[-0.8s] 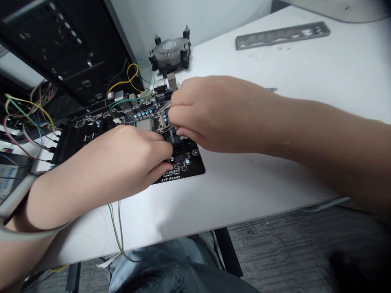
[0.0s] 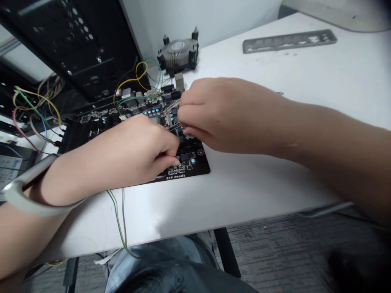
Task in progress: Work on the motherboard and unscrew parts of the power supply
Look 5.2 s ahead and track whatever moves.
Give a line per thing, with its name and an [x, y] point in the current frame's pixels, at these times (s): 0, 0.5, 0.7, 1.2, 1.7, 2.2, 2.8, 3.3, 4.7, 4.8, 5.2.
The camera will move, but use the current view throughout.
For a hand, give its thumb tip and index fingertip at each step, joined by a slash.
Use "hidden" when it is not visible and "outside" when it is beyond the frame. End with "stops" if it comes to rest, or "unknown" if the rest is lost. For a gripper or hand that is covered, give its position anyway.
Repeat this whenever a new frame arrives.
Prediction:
small silver capacitor: hidden hidden hidden hidden hidden hidden hidden hidden [153, 187] [153, 185] [161, 172]
left hand: [169, 155]/[162, 167] [166, 153]/[160, 166] [167, 155]/[160, 165] [168, 152]/[161, 167] [161, 151]/[164, 161] [170, 163]/[164, 175] [167, 162]/[163, 175] [165, 164]/[164, 175] [171, 201]/[161, 193] [168, 195]/[161, 189] [166, 177]/[166, 176]
right hand: [189, 122]/[202, 128] [188, 122]/[194, 128] [189, 123]/[194, 128] [187, 121]/[196, 127] [183, 120]/[187, 122] [181, 122]/[185, 125] [182, 124]/[188, 128] [181, 124]/[186, 128] [140, 197]/[150, 191] [146, 186]/[145, 186] [162, 164]/[166, 175]

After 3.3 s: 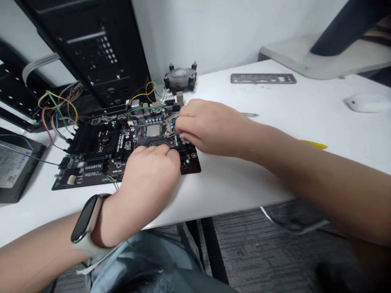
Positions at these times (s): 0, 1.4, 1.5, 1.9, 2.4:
small silver capacitor: hidden [160, 167] [160, 166] [166, 160] [175, 142]
left hand: [165, 163]/[163, 173] [174, 171]/[164, 175] [172, 168]/[164, 172] [167, 168]/[167, 168] [152, 171]/[154, 170]
right hand: [181, 131]/[184, 135] [150, 174]/[158, 169] [155, 167]/[155, 166] [167, 154]/[169, 162] [172, 143]/[178, 147]

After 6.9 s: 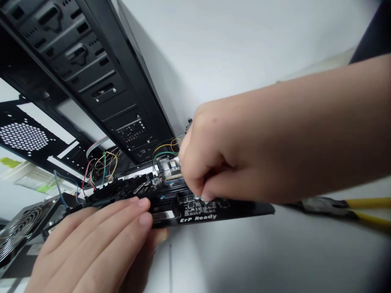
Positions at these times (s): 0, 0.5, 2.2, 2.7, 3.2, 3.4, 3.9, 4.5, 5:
black Gigabyte motherboard: [150, 194] [151, 200] [147, 202] stops
left hand: [138, 228]/[149, 221] [181, 250]/[188, 232] [172, 271]/[189, 251] [166, 250]/[192, 260] [168, 259]/[186, 261] [173, 267]/[189, 256] [177, 262]/[184, 259] [178, 260]/[185, 257] [180, 264]/[185, 258]

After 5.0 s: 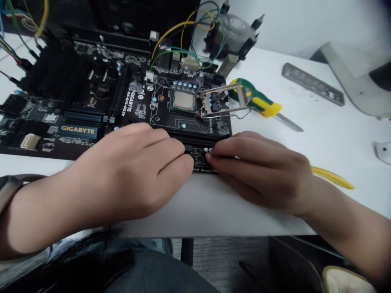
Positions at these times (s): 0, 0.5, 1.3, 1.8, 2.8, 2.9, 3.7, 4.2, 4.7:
left hand: [183, 170]/[178, 166] [181, 156]/[174, 166] [183, 169]/[176, 164] [182, 171]/[178, 163] [177, 166]/[177, 165] stops
right hand: [214, 164]/[212, 168] [216, 173]/[208, 172] [223, 160]/[214, 161] [218, 162]/[217, 170] [207, 185]/[213, 170] [208, 186]/[213, 169] [213, 176]/[210, 171] [219, 163]/[204, 154] [216, 161]/[215, 163]

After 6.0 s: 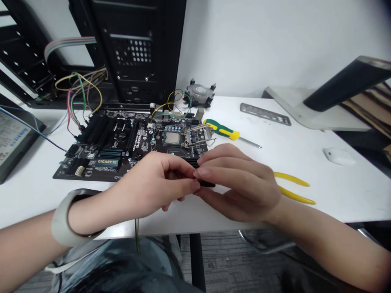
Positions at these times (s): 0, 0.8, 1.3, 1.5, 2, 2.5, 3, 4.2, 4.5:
small silver capacitor: hidden [202, 154] [197, 169] [200, 165] [203, 159] [201, 162] [198, 167] hidden hidden
left hand: [199, 187]/[196, 191] [183, 183]/[188, 192] [183, 192]/[186, 183] [185, 194]/[185, 178] [185, 196]/[190, 175] [185, 197]/[191, 175] [183, 191]/[185, 178] stops
right hand: [196, 186]/[194, 178] [206, 146]/[207, 157] [201, 168]/[201, 173] [205, 159]/[203, 166] [209, 157]/[203, 159] [208, 157]/[202, 163] [205, 159]/[202, 170] [197, 168]/[194, 178] [198, 166]/[197, 177]

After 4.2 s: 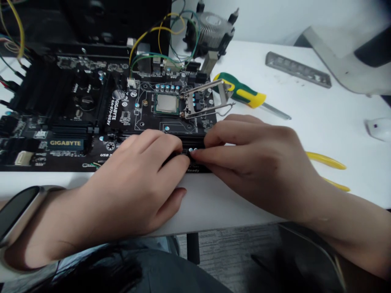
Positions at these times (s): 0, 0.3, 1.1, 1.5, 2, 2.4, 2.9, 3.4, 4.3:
right hand: [202, 150]/[196, 163] [202, 148]/[200, 161] [199, 154]/[200, 161] [197, 154]/[202, 163] [198, 154]/[199, 161] [199, 160]/[207, 168] [194, 163]/[211, 178] [191, 163]/[208, 177] [204, 156]/[204, 159]

